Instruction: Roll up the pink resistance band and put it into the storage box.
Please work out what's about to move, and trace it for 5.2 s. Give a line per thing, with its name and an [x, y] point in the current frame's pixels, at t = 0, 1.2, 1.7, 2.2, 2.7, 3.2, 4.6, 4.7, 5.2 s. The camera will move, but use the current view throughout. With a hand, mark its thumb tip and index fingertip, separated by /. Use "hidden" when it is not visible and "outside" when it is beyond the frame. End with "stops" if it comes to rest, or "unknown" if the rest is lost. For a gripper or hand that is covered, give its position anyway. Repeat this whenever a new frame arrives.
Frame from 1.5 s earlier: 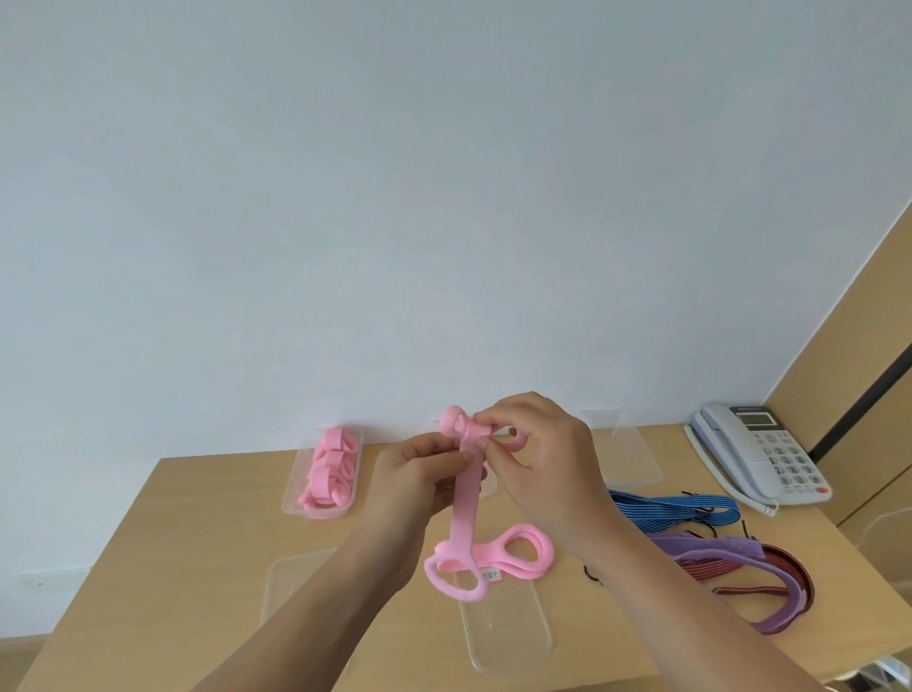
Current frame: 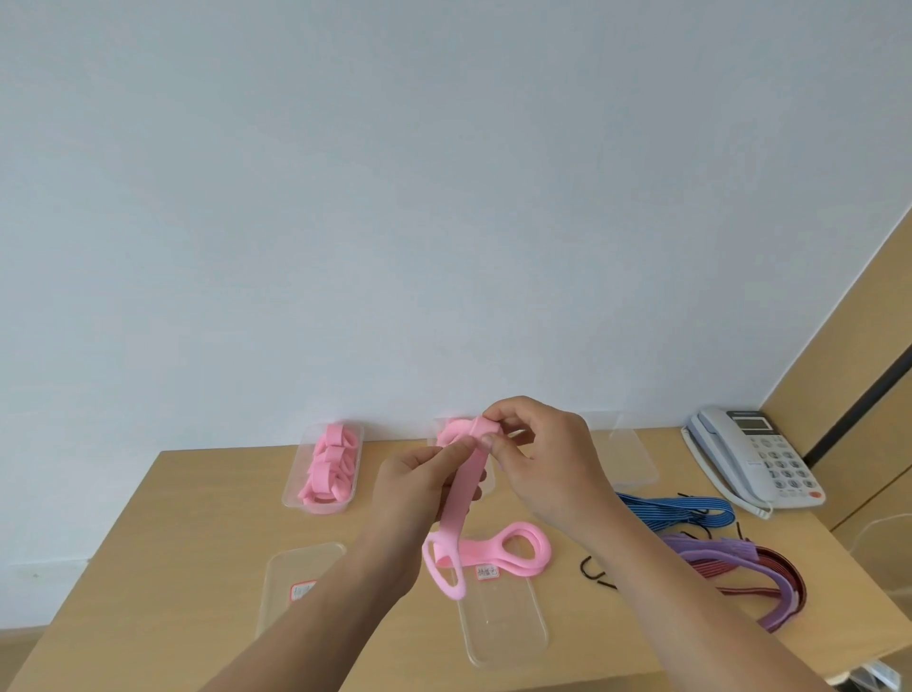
pink resistance band: [462, 488] [461, 478] [465, 466] [463, 473] [462, 479] [473, 479] [466, 488] [461, 486] [402, 494]
left hand: [475, 440]/[484, 469] [471, 450]/[483, 442] [465, 444]/[481, 453] [478, 434]/[485, 452] [473, 456]/[488, 450] [475, 453]/[481, 478] [470, 471]/[484, 463] [464, 479]/[482, 463] [412, 487]/[433, 471]
right hand: [487, 431]/[482, 425] [490, 431]/[479, 408] [486, 436]/[477, 422] [486, 442]/[474, 430] [481, 436]/[458, 448] [490, 441]/[485, 419] [488, 450]/[470, 440] [481, 462]/[466, 440] [427, 502]/[411, 479]

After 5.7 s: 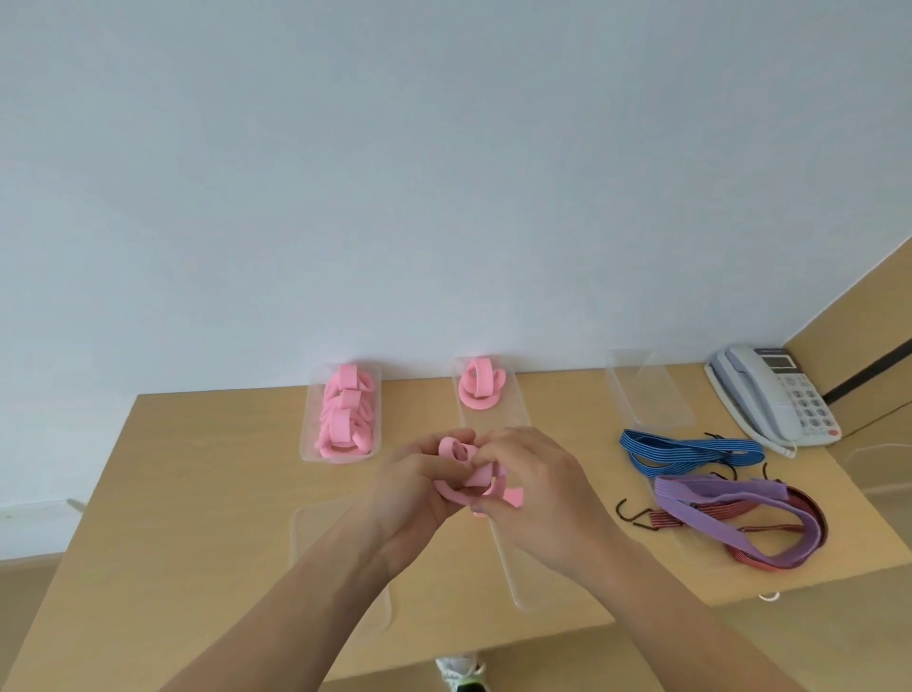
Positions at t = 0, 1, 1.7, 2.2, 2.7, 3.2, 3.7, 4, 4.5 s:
pink resistance band: [469, 469] [475, 403] [488, 399] [488, 399] [488, 399] hidden hidden hidden hidden
pink resistance band: [510, 498] [510, 498] [510, 498] [537, 495] [544, 416] [500, 484] [474, 506] [518, 493] [580, 445]
left hand: [470, 479]/[480, 447] [464, 424]/[461, 420] [465, 427]/[465, 413] [509, 512]/[508, 479] [538, 420]/[543, 425] [531, 414]/[559, 416] [483, 435]/[524, 444] [522, 431]/[573, 418] [581, 426]/[618, 414]
right hand: [472, 507]/[472, 465] [491, 423]/[482, 407] [541, 422]/[543, 415] [577, 479]/[566, 463] [612, 364]/[598, 360] [557, 408]/[549, 391] [525, 427]/[506, 426] [552, 427]/[552, 403] [596, 416]/[588, 419]

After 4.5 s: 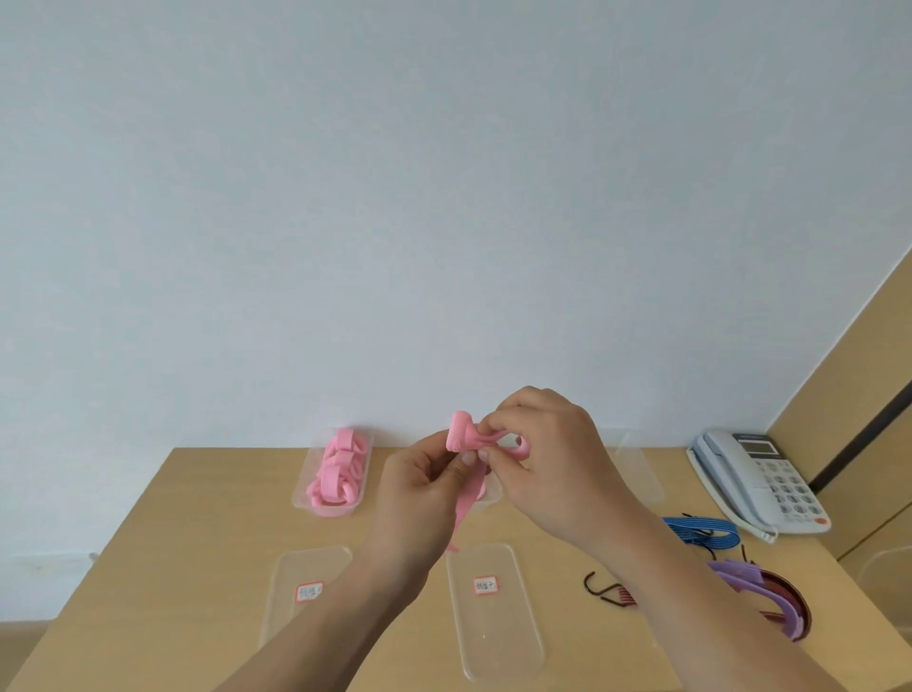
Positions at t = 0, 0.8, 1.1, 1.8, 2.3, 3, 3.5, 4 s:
pink resistance band: [472, 459] [498, 486] [505, 496] [506, 497] [494, 502] [492, 497] [493, 501] [498, 490]
left hand: [472, 444]/[498, 436] [508, 451]/[518, 454] [503, 465]/[521, 453] [520, 472]/[509, 447] [519, 463]/[499, 456] [505, 459]/[522, 478] [506, 448]/[522, 466] [492, 463]/[517, 462]
right hand: [481, 436]/[477, 439] [519, 456]/[522, 469] [521, 461]/[507, 462] [522, 459]/[504, 462] [524, 451]/[513, 445] [526, 450]/[516, 441] [522, 457]/[514, 447] [525, 440]/[516, 418]

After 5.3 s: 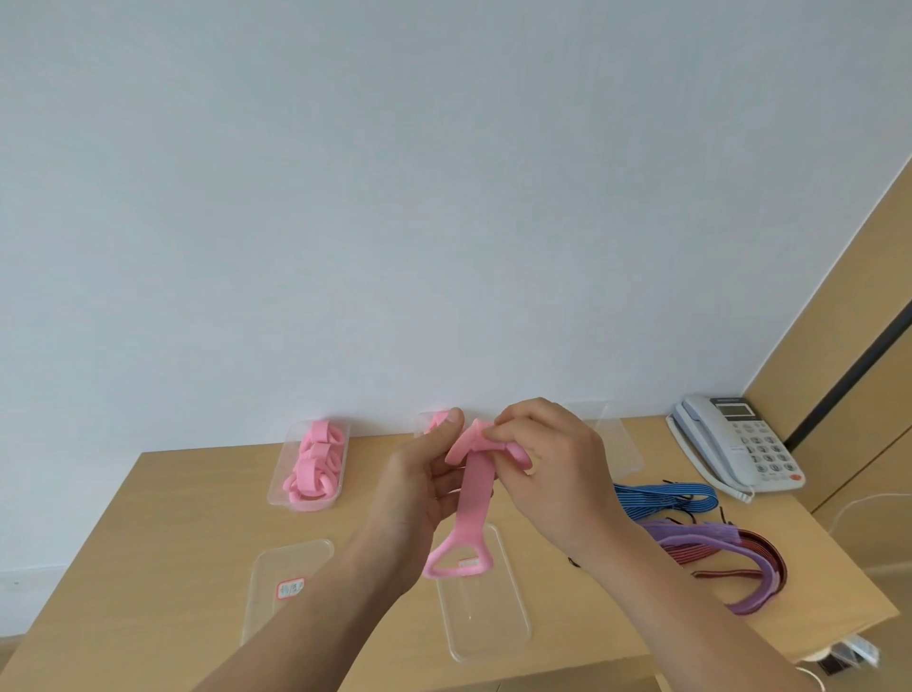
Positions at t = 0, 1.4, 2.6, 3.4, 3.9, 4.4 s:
pink resistance band: [476, 482] [484, 494] [478, 502] [481, 485] [485, 491] [490, 507]
left hand: [460, 416]/[487, 441] [486, 471]/[500, 476] [482, 465]/[498, 468] [483, 466]/[495, 486] [493, 478]/[503, 471] [493, 471]/[511, 467]
right hand: [500, 446]/[484, 433] [499, 454]/[490, 439] [494, 464]/[480, 455] [496, 461]/[486, 446] [489, 470]/[490, 445] [505, 485]/[486, 461]

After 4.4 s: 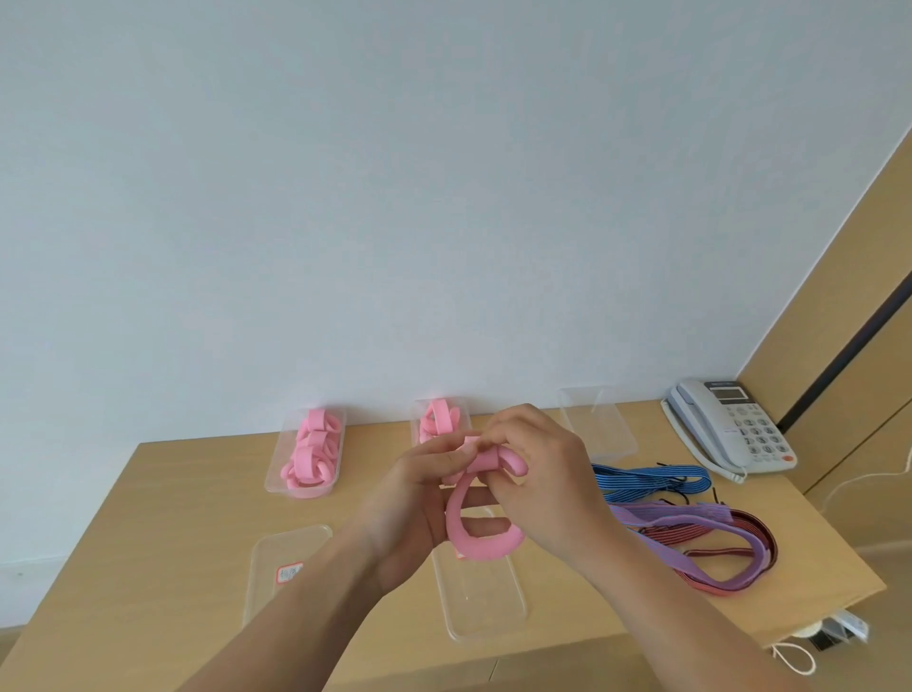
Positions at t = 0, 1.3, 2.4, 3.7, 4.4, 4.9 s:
pink resistance band: [483, 488] [430, 507] [415, 474] [434, 462] [446, 455] [446, 455]
left hand: [486, 452]/[504, 448] [439, 493]/[461, 487] [422, 467]/[435, 467] [409, 467]/[411, 457] [429, 483]/[426, 467] [534, 547]/[534, 524]
right hand: [498, 466]/[478, 443] [435, 490]/[414, 467] [414, 486]/[405, 443] [437, 449]/[438, 457] [485, 488]/[480, 465] [647, 611]/[649, 576]

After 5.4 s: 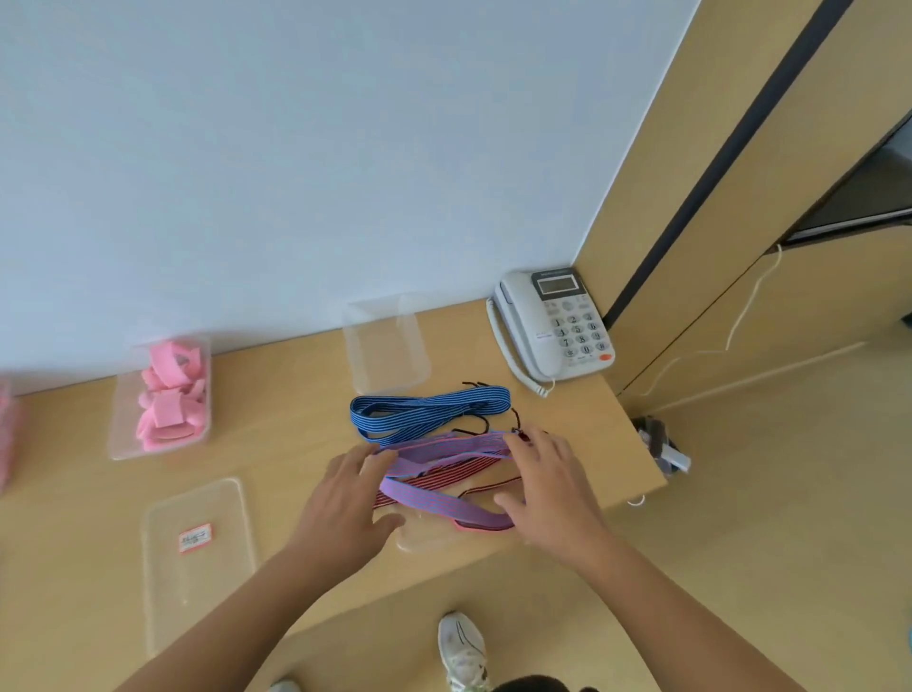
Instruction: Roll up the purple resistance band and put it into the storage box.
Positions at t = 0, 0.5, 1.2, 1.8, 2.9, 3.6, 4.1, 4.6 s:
purple resistance band with hooks: [447, 474] [450, 478] [454, 456] outside [590, 678] [555, 631] [536, 589] [546, 586]
left hand: [401, 514]/[395, 449] [388, 496]/[404, 459] [366, 507]/[412, 480] outside outside outside/[676, 608] [584, 670]/[615, 589] [605, 662]/[638, 658]
right hand: [495, 490]/[505, 433] [511, 450]/[502, 439] [548, 448]/[545, 447] outside outside [691, 622]/outside [651, 673]/[645, 664] [635, 622]/[641, 628]

